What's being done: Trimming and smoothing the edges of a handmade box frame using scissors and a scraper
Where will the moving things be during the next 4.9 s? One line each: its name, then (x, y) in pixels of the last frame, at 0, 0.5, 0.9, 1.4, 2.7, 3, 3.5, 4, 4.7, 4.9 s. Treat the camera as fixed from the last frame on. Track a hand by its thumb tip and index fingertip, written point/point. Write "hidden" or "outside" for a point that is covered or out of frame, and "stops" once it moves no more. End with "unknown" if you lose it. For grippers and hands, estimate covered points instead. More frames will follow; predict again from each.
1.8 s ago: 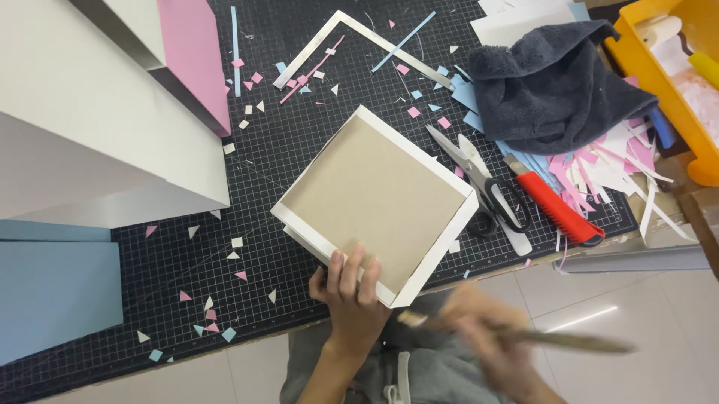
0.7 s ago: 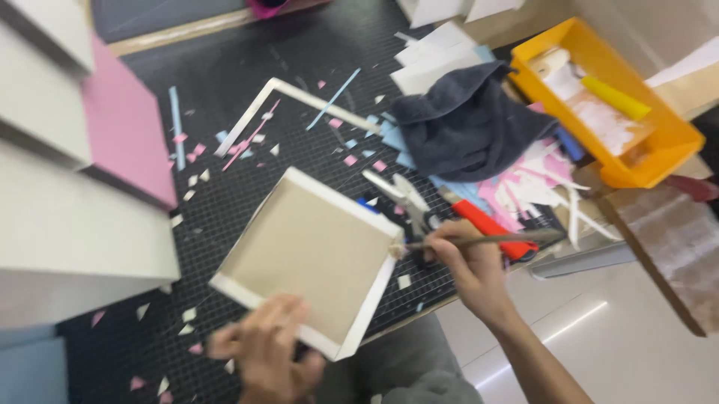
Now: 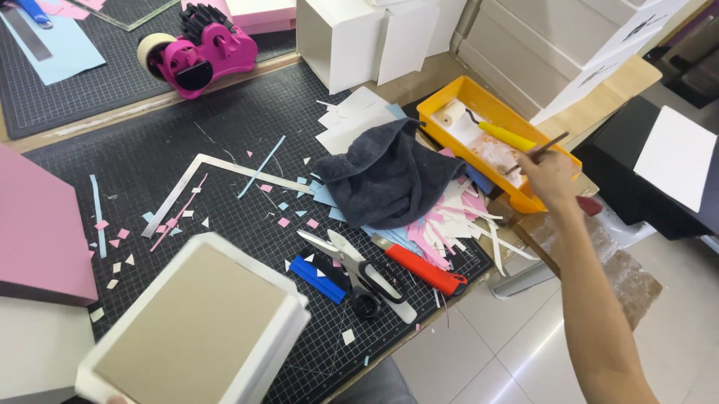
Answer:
white-edged cardboard box: (193, 333) (256, 321) (242, 334) (240, 323) (248, 319) (256, 313) (257, 313) (243, 318) (220, 324) (215, 343)
long-handled glue brush: (537, 153) (527, 183) outside outside outside (442, 286) (413, 278) (558, 188) (545, 204) (545, 204)
blue scraper with black felt edge: (319, 278) (319, 278) (319, 278) (319, 278) (319, 278) (319, 278) (319, 278) (319, 278) (308, 283) (313, 293)
left hand: (132, 352)/(134, 357) (311, 385)/(307, 367) outside outside/(266, 371) (302, 394)/(262, 374) (296, 378)/(262, 376) (277, 390)/(264, 377) (294, 379)/(272, 375) (259, 259)/(244, 237) (254, 270)/(236, 251)
right hand: (519, 155)/(520, 164) (514, 172)/(500, 177) outside (335, 387)/(330, 390) outside (401, 279)/(391, 289) (381, 280)/(374, 290) (560, 189)/(546, 177) (318, 286)/(311, 261) (326, 294)/(324, 257)

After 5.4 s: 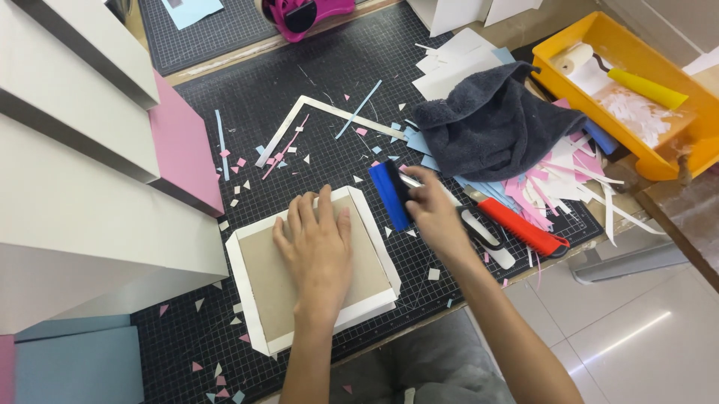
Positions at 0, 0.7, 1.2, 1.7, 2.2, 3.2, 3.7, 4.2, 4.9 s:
blue scraper with black felt edge: (392, 195) (357, 187) (365, 245) (384, 284) (384, 286) (335, 186) (338, 187) (339, 233) (360, 249)
left hand: (343, 209)/(329, 192) (336, 211)/(328, 191) (335, 215)/(325, 192) (335, 212)/(324, 190) (335, 212)/(324, 191) (366, 219)/(290, 184) (354, 237)/(288, 182) (313, 212)/(262, 191) (306, 203)/(267, 188)
right hand: (405, 207)/(400, 179) (355, 197)/(353, 174) (378, 251)/(361, 225) (390, 276)/(375, 252) (393, 277)/(380, 253) (332, 173)/(317, 169) (340, 186)/(331, 172) (344, 224)/(332, 207) (369, 250)/(358, 231)

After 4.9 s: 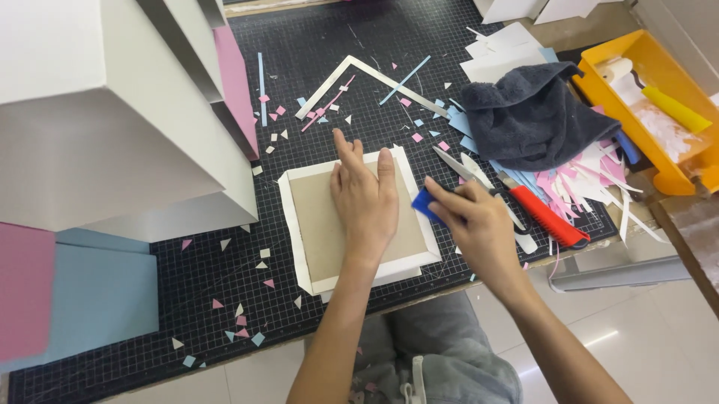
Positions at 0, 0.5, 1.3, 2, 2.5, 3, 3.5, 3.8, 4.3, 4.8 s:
blue scraper with black felt edge: (429, 205) (435, 215) (442, 214) (439, 206) (424, 166) (404, 133) (397, 141) (406, 138) (420, 154) (437, 230)
right hand: (427, 211)/(419, 191) (439, 225)/(418, 214) (439, 215)/(422, 203) (438, 209)/(419, 199) (424, 176)/(405, 169) (403, 136)/(391, 128) (404, 134)/(396, 132) (410, 138)/(402, 117) (400, 135)/(396, 138) (452, 229)/(447, 198)

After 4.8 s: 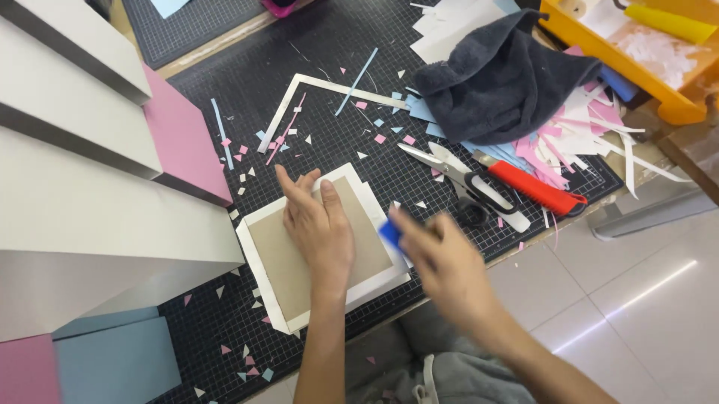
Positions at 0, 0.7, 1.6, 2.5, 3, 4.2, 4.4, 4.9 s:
white-edged cardboard box: (321, 247) (323, 243) (330, 237) (327, 238) (329, 235) (313, 219) (310, 220) (305, 227)
blue scraper with black felt edge: (394, 236) (415, 248) (440, 258) (417, 240) (411, 228) (413, 212) (411, 211) (397, 203)
left hand: (323, 181)/(279, 165) (322, 180)/(277, 166) (326, 176)/(282, 162) (321, 176)/(279, 161) (324, 175)/(281, 162) (337, 183)/(291, 157) (334, 181)/(288, 156) (346, 186)/(296, 155)
right hand: (410, 231)/(398, 201) (424, 256)/(419, 225) (438, 263)/(443, 255) (417, 233)/(416, 211) (416, 219)/(407, 200) (399, 229)/(413, 192) (397, 227)/(408, 192) (389, 220)/(404, 182)

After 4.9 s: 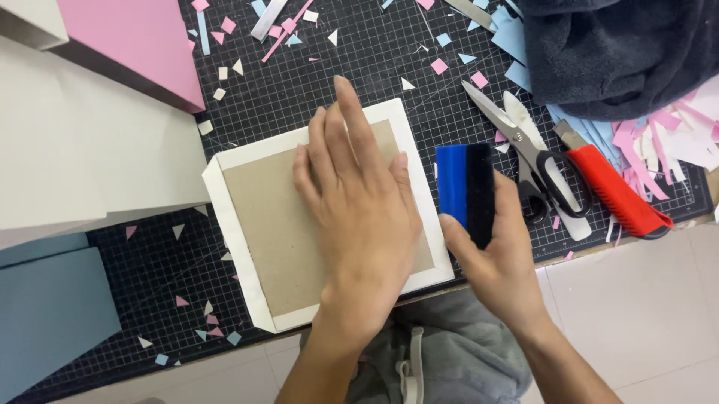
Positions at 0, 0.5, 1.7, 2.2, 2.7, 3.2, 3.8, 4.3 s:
white-edged cardboard box: (328, 213) (327, 220) (322, 224) (324, 226) stops
blue scraper with black felt edge: (465, 198) (484, 220) (478, 214) (466, 170) (446, 128) (425, 85) (409, 44) (418, 25)
left hand: (400, 155)/(339, 92) (398, 159)/(336, 97) (396, 161)/(329, 102) (396, 162)/(327, 103) (395, 163)/(325, 103) (395, 161)/(327, 102) (391, 163)/(325, 103) (387, 164)/(322, 103)
right hand: (449, 222)/(482, 168) (463, 243)/(493, 192) (452, 237)/(497, 174) (438, 190)/(483, 127) (422, 149)/(455, 84) (406, 108)/(429, 40) (390, 67)/(405, 6) (402, 32)/(411, 6)

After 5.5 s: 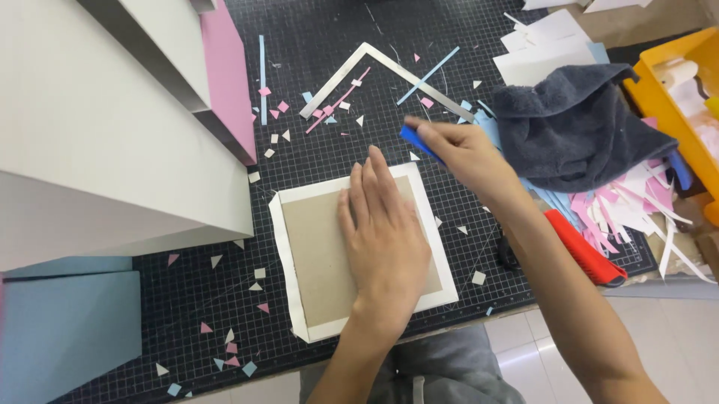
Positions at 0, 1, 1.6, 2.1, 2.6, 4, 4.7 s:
blue scraper with black felt edge: (422, 143) (470, 202) (391, 193) (391, 184) (387, 203) (408, 228) (433, 268)
left hand: (405, 204)/(374, 152) (384, 204)/(357, 148) (345, 206)/(276, 174) (316, 223)/(239, 210) (300, 263)/(213, 284) (302, 260)/(217, 278) (285, 255)/(202, 277)
right hand: (415, 138)/(402, 130) (468, 221)/(471, 185) (401, 203)/(387, 164) (400, 210)/(396, 174) (399, 224)/(393, 191) (420, 253)/(418, 220) (447, 280)/(440, 245)

